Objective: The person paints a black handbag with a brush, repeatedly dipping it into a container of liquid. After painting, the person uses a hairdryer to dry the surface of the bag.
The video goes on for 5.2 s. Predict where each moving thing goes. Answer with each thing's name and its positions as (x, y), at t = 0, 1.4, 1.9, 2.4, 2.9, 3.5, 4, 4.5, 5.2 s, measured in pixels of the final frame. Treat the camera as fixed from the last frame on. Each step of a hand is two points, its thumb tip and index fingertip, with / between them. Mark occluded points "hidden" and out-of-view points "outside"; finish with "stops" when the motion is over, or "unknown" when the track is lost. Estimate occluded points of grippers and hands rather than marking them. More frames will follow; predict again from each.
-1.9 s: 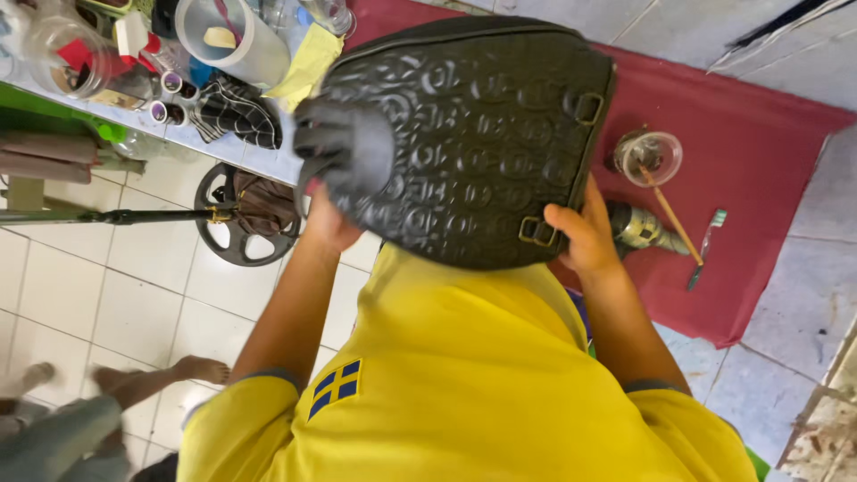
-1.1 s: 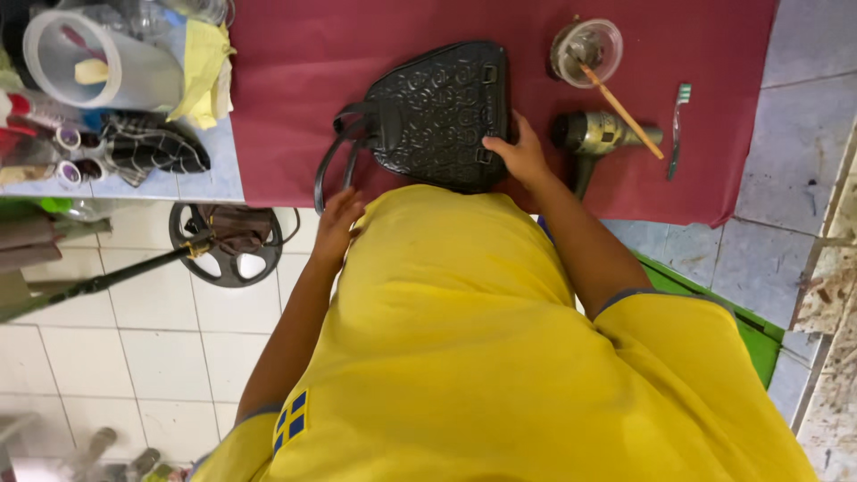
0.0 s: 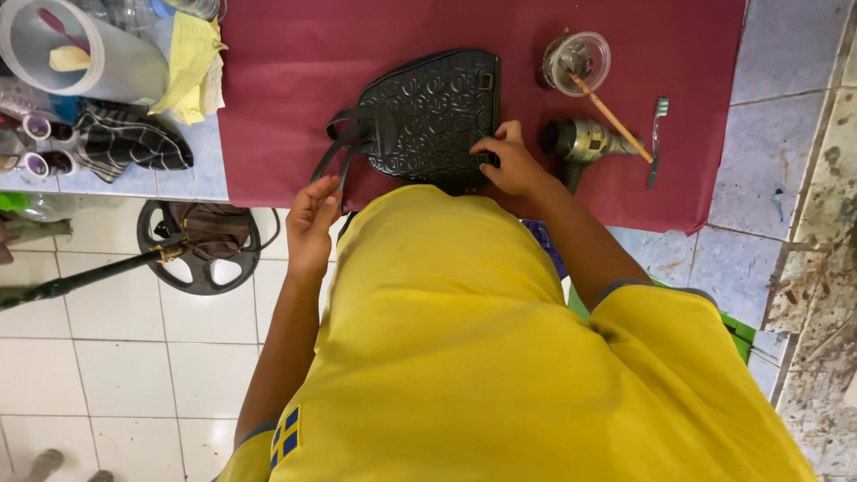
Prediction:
wooden paintbrush: (611, 116) (617, 103) (621, 115) (624, 121) (614, 157) (459, 208) (432, 174) (431, 176) (428, 208)
left hand: (332, 200)/(329, 179) (316, 183)/(313, 162) (319, 182)/(316, 162) (315, 186)/(311, 165) (331, 155)/(326, 138) (306, 157)/(303, 94) (317, 173)/(304, 90) stops
right hand: (481, 165)/(476, 152) (599, 83)/(602, 86) (602, 89)/(597, 89) (611, 93)/(604, 88) (606, 142)/(600, 134) (451, 193)/(452, 185) (426, 162)/(429, 154) (430, 166)/(431, 162) (437, 197)/(433, 206)

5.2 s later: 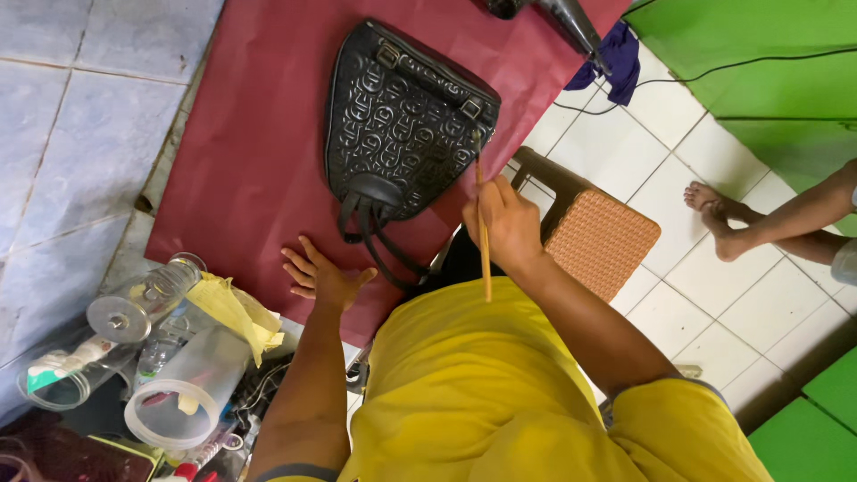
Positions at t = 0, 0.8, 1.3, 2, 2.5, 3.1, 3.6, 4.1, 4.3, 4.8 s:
wooden paintbrush: (482, 214) (524, 228) (530, 223) (522, 213) (508, 209) (508, 197) (495, 194) (485, 185) (483, 180) (471, 182)
right hand: (476, 195)/(483, 205) (515, 215)/(513, 214) (520, 213)/(512, 209) (511, 202)/(507, 202) (495, 207)/(491, 208) (492, 192)/(489, 193) (484, 191)/(480, 192) (472, 184)/(467, 182) (471, 178)/(466, 174) (456, 182)/(452, 180)

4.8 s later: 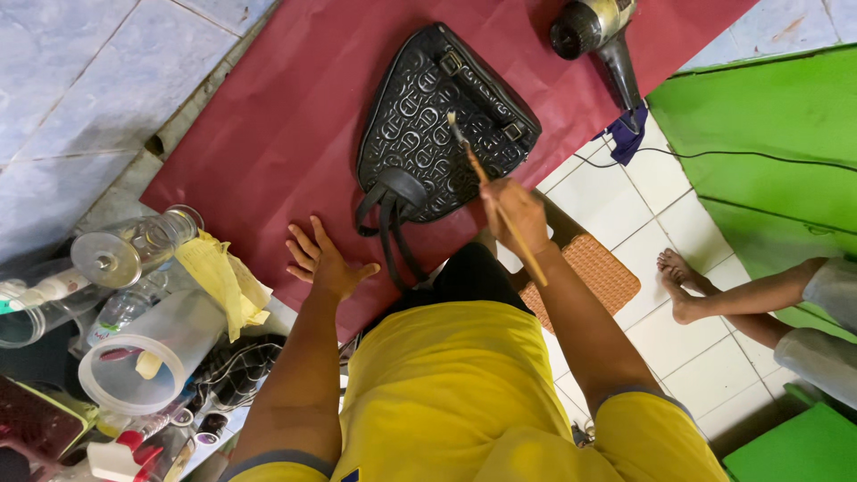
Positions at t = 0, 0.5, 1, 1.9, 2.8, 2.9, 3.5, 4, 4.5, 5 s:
wooden paintbrush: (498, 199) (498, 187) (491, 178) outside (610, 16) (622, 15) (568, 141) (474, 139) (474, 142) (475, 147)
right hand: (484, 197)/(479, 194) (484, 187)/(481, 188) (480, 172)/(478, 177) outside outside outside (553, 115)/(539, 120) (460, 124)/(459, 121) (462, 127)/(462, 127) (458, 132)/(458, 132)

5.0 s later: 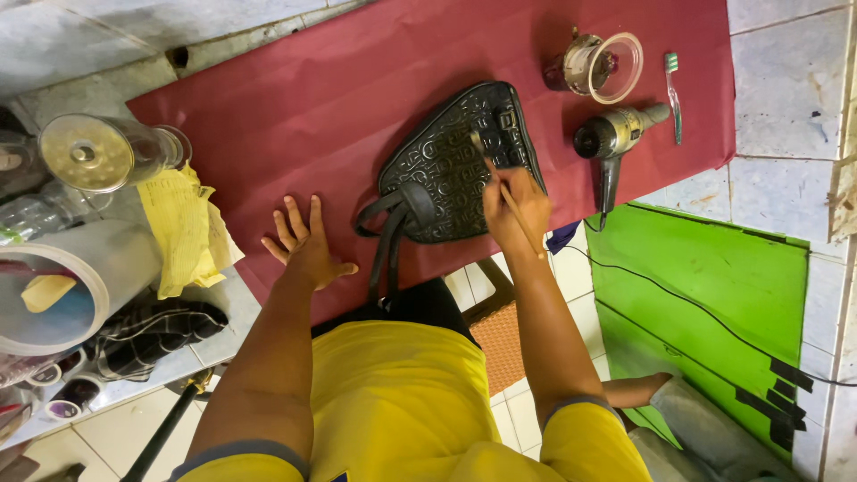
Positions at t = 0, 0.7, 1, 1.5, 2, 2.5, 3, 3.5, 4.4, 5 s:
wooden paintbrush: (508, 195) (503, 187) (512, 186) (516, 164) (525, 182) (498, 195) (497, 205) (512, 213) (521, 237) (524, 235)
right hand: (499, 178)/(499, 178) (497, 169)/(496, 170) (504, 167)/(504, 169) (508, 144)/(504, 142) (516, 161)/(514, 163) (495, 178)/(496, 184) (488, 185)/(490, 189) (503, 190)/(504, 193) (514, 220)/(514, 219) (520, 212)/(521, 216)

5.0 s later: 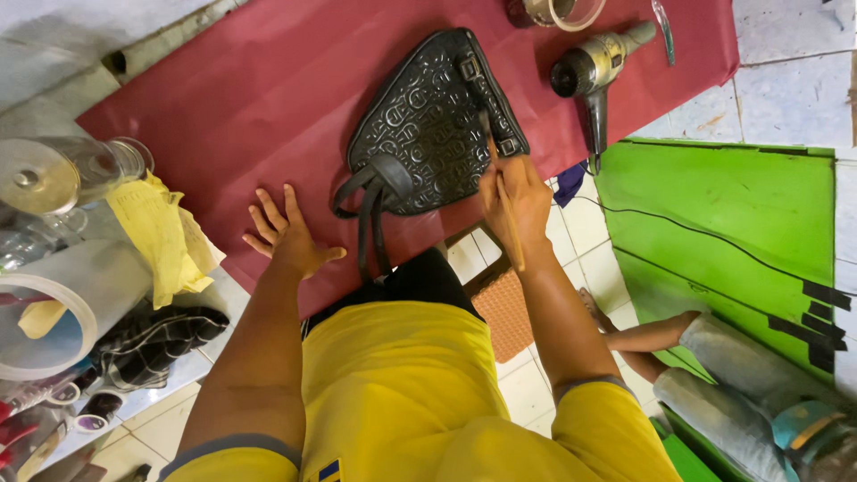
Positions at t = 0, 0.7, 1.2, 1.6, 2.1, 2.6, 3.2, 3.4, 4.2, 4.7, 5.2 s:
wooden paintbrush: (502, 189) (492, 181) (513, 200) (524, 212) (501, 212) (521, 218) (539, 224) (539, 225) (617, 54) (625, 42) (594, 57)
right hand: (494, 165)/(496, 169) (487, 164)/(487, 166) (504, 180)/(503, 178) (520, 190)/(521, 192) (498, 193)/(500, 196) (517, 194)/(518, 194) (536, 204)/(537, 200) (532, 200)/(532, 197) (603, 21)/(596, 29) (618, 2)/(611, 11) (587, 40)/(589, 30)

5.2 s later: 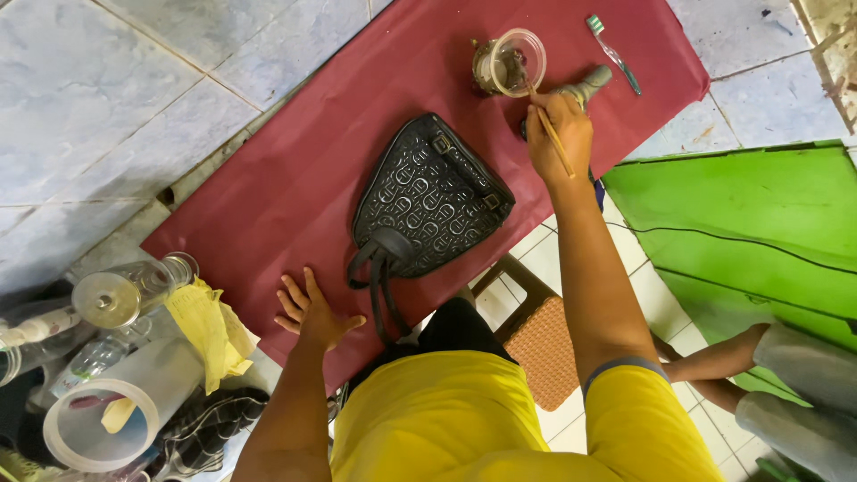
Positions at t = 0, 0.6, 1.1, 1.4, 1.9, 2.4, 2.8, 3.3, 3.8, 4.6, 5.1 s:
wooden paintbrush: (544, 118) (499, 190) (471, 181) (470, 174) (470, 166) (485, 168) (485, 174) (478, 167) (466, 170) (480, 241) (491, 238)
right hand: (534, 106)/(532, 99) (482, 173)/(481, 172) (453, 163)/(456, 164) (456, 159)/(456, 159) (451, 152)/(451, 152) (466, 155)/(470, 158) (466, 157)/(467, 160) (457, 149)/(464, 154) (447, 158)/(452, 158) (473, 220)/(476, 225) (483, 218)/(488, 225)

